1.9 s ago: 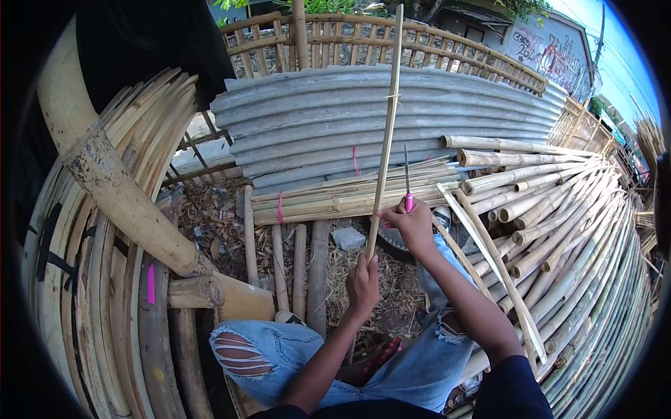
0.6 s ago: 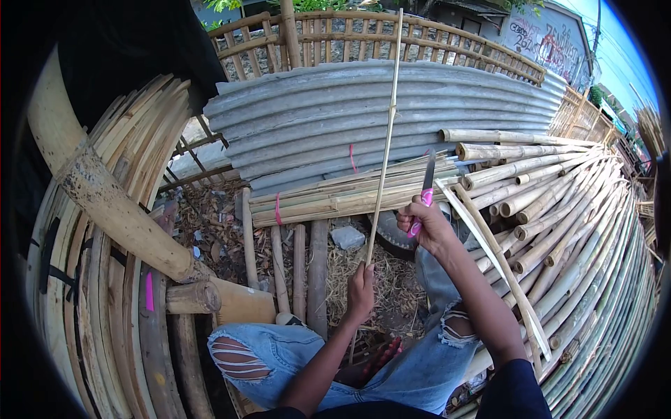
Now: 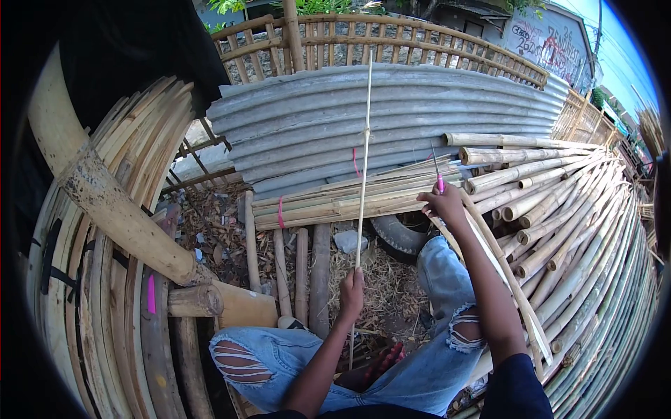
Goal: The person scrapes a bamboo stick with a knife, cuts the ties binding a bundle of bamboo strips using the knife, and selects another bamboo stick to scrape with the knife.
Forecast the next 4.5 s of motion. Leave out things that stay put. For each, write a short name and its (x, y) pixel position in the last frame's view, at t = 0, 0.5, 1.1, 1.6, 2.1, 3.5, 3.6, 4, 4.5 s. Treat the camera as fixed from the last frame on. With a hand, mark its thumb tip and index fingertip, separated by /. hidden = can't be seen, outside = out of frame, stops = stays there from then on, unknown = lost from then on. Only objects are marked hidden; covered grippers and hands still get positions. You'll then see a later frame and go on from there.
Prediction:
long thin bamboo stick: (362, 209) (365, 209) (368, 206) (370, 211) (376, 210) (377, 218) (377, 214) (377, 207) (372, 206)
pink-handled knife: (439, 180) (413, 197) (409, 200) (376, 234) (372, 266) (369, 280) stops
left hand: (356, 268)/(362, 277) (358, 261)/(362, 271) (361, 261)/(363, 274) (365, 264)/(365, 274) (368, 270)/(371, 277) (379, 287)/(372, 286) stops
right hand: (421, 195)/(434, 196) (398, 219)/(415, 218) (409, 237)/(417, 227) (382, 234)/(393, 243) (377, 271)/(394, 266) (375, 285)/(392, 281) (374, 285)/(391, 279) (375, 280)/(391, 272) (374, 279)/(388, 269)

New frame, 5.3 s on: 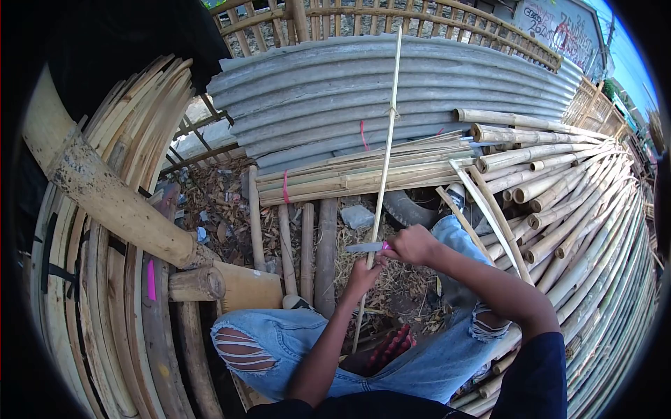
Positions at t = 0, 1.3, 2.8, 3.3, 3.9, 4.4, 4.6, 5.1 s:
long thin bamboo stick: (382, 191) (374, 203) (382, 207) (389, 214) (394, 214) (387, 212) (377, 212) (375, 211)
pink-handled knife: (379, 246) (382, 218) (381, 243) (410, 188) (417, 177) (403, 175) (381, 245) (388, 214)
left hand: (384, 264)/(385, 264) (374, 278)/(373, 280) (378, 285)/(378, 287) (381, 291)/(382, 292) (386, 294)/(385, 297) (382, 296)/(383, 298) (377, 289)/(378, 292) (374, 286)/(373, 287)
right hand: (382, 253)/(399, 246) (384, 225)/(404, 219) (386, 249)/(406, 243) (407, 196)/(425, 201) (415, 183)/(429, 194) (399, 182)/(417, 192) (382, 252)/(403, 245) (388, 221)/(410, 222)

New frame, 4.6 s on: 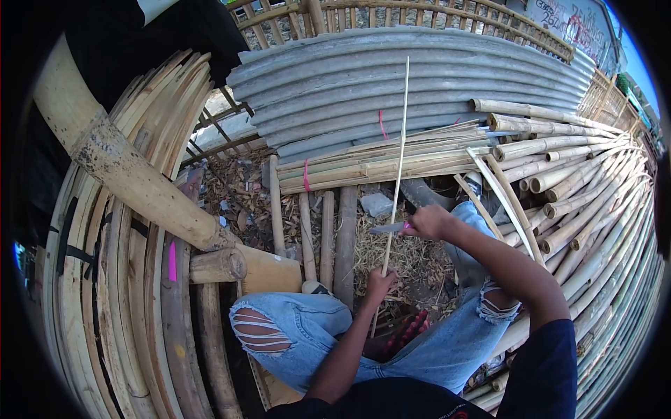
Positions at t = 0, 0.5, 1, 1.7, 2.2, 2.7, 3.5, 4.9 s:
long thin bamboo stick: (396, 197) (395, 195) (426, 200) (422, 206) (402, 199) (404, 199) (413, 197) (403, 203)
pink-handled knife: (401, 227) (408, 197) (452, 152) (446, 137) (395, 250) (408, 239) (443, 165) (408, 211)
left hand: (396, 273)/(397, 276) (393, 270)/(392, 271) (406, 282)/(406, 283) (401, 288)/(401, 290) (397, 273)/(398, 275) (400, 275)/(400, 278) (406, 274)/(406, 276) (401, 281)/(400, 284)
right hand: (402, 234)/(422, 228) (408, 203)/(428, 205) (450, 156)/(462, 171) (444, 141)/(456, 156) (397, 255)/(417, 247) (409, 238)/(428, 238) (445, 169)/(457, 185) (409, 217)/(430, 216)

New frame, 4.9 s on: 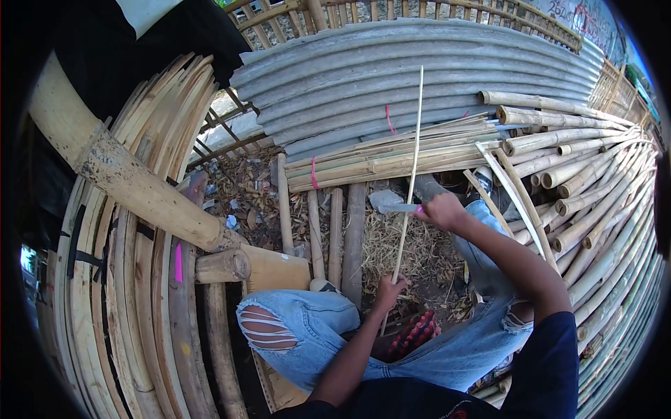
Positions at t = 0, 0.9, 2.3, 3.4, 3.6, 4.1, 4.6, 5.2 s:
long thin bamboo stick: (409, 201) (408, 203) (391, 190) (408, 214) (412, 218) (400, 218) (401, 211) (402, 210)
pink-handled knife: (413, 209) (417, 196) (399, 210) (413, 215) (429, 179) (405, 239) (402, 244) (401, 236)
left hand: (406, 281)/(406, 284) (405, 279)/(405, 282) (395, 235)/(407, 244) (399, 258)/(404, 273) (399, 270)/(404, 283) (396, 259)/(401, 271) stops
right hand: (414, 216)/(436, 215) (414, 203)/(433, 202) (389, 230)/(403, 233) (413, 222)/(431, 218) (427, 185)/(445, 188) (408, 245)/(425, 235) (404, 251)/(420, 242) (402, 240)/(420, 232)

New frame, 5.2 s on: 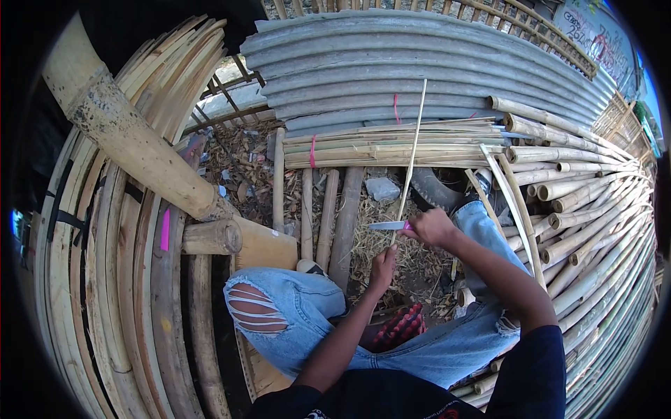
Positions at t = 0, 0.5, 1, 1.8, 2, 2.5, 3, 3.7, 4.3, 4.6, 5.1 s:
long thin bamboo stick: (404, 199) (415, 200) (423, 206) (496, 222) (529, 208) (542, 190) (496, 98) (458, 52) (445, 152) (414, 165) (420, 177)
pink-handled knife: (402, 225) (416, 222) (449, 167) (583, 168) (611, 163) (574, 168) (543, 143) (520, 100) (463, 144) (443, 167) (414, 203)
left hand: (392, 245)/(396, 260) (399, 250)/(400, 264) (399, 262)/(398, 275) (450, 267)/(441, 279) (493, 237)/(478, 253) (555, 199)/(537, 201) (519, 132)/(513, 116) (455, 11)/(465, 19) (431, 205)/(437, 204) (407, 215)/(415, 223) (407, 222)/(411, 232)
right hand: (403, 229)/(420, 223) (419, 229)/(436, 222) (448, 172)/(464, 182) (589, 156)/(577, 170) (603, 150)/(599, 164) (565, 192)/(574, 183) (521, 151)/(536, 158) (511, 97)/(498, 102) (438, 159)/(457, 163) (426, 176)/(437, 184) (416, 210)/(430, 208)

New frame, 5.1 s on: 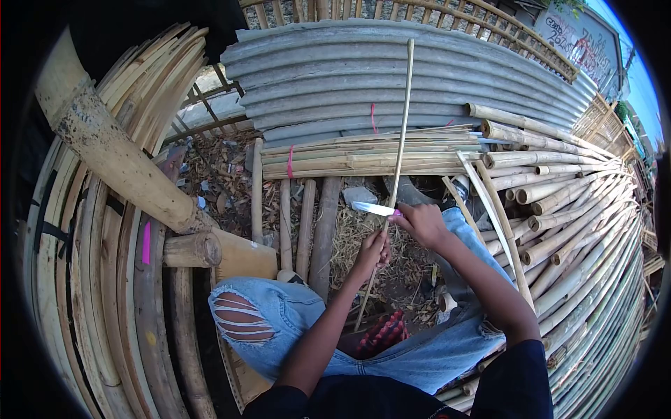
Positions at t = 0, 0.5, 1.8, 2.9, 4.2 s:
long thin bamboo stick: (395, 186) (393, 192) (380, 197) (382, 201) (373, 207)
pink-handled knife: (389, 213) (399, 217) (385, 223) (374, 247) (379, 236)
left hand: (383, 231)/(387, 241) (378, 237)/(381, 248) (373, 243)/(373, 247) (371, 249)/(370, 257) (369, 253)/(367, 253)
right hand: (392, 219)/(406, 217) (400, 224)/(413, 222) (383, 231)/(399, 231) (377, 250)/(395, 247) (381, 240)/(400, 240)

